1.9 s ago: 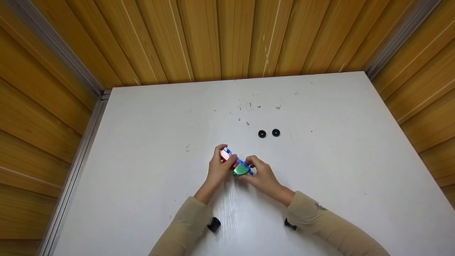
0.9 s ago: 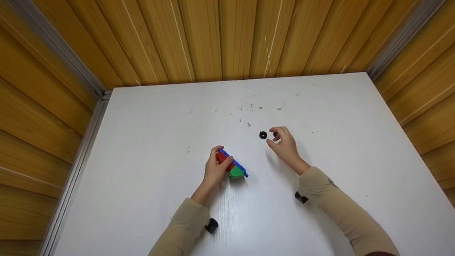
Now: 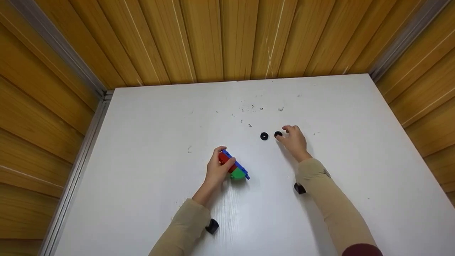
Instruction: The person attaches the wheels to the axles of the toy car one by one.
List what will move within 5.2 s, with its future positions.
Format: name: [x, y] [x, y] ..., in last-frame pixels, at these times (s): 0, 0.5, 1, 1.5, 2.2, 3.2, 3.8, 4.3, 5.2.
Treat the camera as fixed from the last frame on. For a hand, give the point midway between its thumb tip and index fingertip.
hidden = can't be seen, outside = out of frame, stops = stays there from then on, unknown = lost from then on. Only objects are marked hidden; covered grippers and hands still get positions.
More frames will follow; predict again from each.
black toy wheel: [278, 135] [278, 135] [278, 135] [279, 134] [278, 131] [267, 135] [259, 145] [256, 154] [250, 166]
right hand: [283, 135] [282, 136] [281, 137] [281, 137] [279, 133] [268, 139] [261, 148] [257, 157] [251, 170]

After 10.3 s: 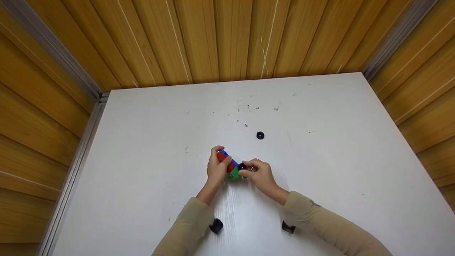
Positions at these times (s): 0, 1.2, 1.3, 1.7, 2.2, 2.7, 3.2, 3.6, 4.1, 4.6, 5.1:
right hand: [244, 170] [242, 168] [242, 168] [242, 169] [243, 170] [243, 172] [244, 173] [246, 169] [256, 142] [260, 137] [264, 136]

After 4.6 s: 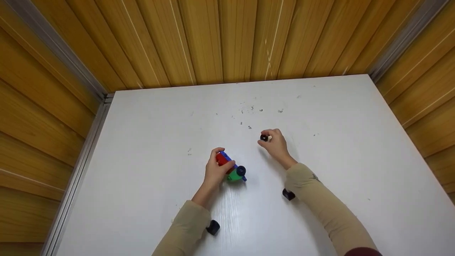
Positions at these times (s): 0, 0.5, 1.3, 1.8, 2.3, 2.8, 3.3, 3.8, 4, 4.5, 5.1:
red, green and blue toy car: [230, 166] [230, 166] [230, 166] [230, 166] [231, 167] [231, 167] [232, 167] [233, 168] [234, 168] [237, 170] [240, 173]
black toy wheel: [241, 171] [241, 170] [240, 170] [240, 171] [242, 171] [242, 171] [243, 172] [244, 173] [244, 173] [248, 175] [250, 179]
black toy wheel: [264, 137] [264, 137] [265, 138] [265, 139] [270, 139] [272, 134] [263, 135] [256, 141] [252, 145] [246, 152] [241, 157]
left hand: [232, 157] [232, 157] [232, 156] [232, 157] [234, 157] [235, 157] [235, 157] [237, 158] [237, 158] [242, 159] [246, 162]
right hand: [264, 140] [268, 139] [268, 140] [268, 142] [272, 142] [274, 137] [265, 138] [258, 144] [254, 148] [248, 155] [243, 160]

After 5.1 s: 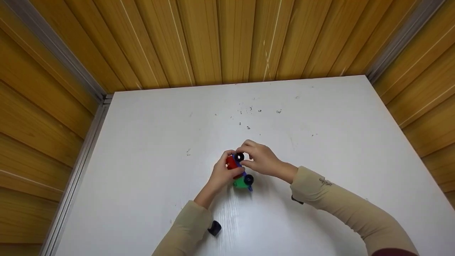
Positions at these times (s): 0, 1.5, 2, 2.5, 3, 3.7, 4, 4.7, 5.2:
red, green and blue toy car: [238, 173] [240, 175] [240, 176] [241, 176] [242, 176] [239, 173] [234, 165] [237, 164] [239, 163]
black toy wheel: [248, 179] [250, 183] [249, 184] [250, 184] [250, 185] [249, 179] [244, 167] [248, 163] [251, 161]
black toy wheel: [239, 157] [239, 163] [239, 163] [240, 163] [242, 163] [237, 159] [227, 152] [230, 151] [232, 150]
left hand: [245, 162] [248, 166] [247, 167] [249, 167] [249, 168] [245, 163] [235, 156] [237, 155] [238, 154]
right hand: [242, 160] [242, 166] [242, 166] [243, 167] [244, 167] [245, 163] [247, 171] stops

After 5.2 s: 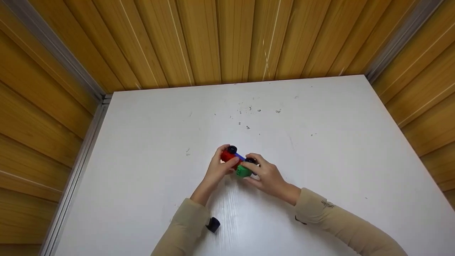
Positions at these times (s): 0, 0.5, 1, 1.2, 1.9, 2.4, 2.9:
red, green and blue toy car: [238, 162] [242, 156] [246, 151] [249, 147] [249, 137] stops
black toy wheel: [251, 161] [256, 152] [256, 144] [258, 140] hidden hidden hidden
black toy wheel: [232, 149] [234, 146] [236, 144] [239, 140] [240, 132] hidden hidden
left hand: [238, 154] [239, 154] [239, 153] [241, 150] [242, 140] stops
right hand: [246, 173] [254, 164] [262, 153] [264, 148] [263, 138] stops

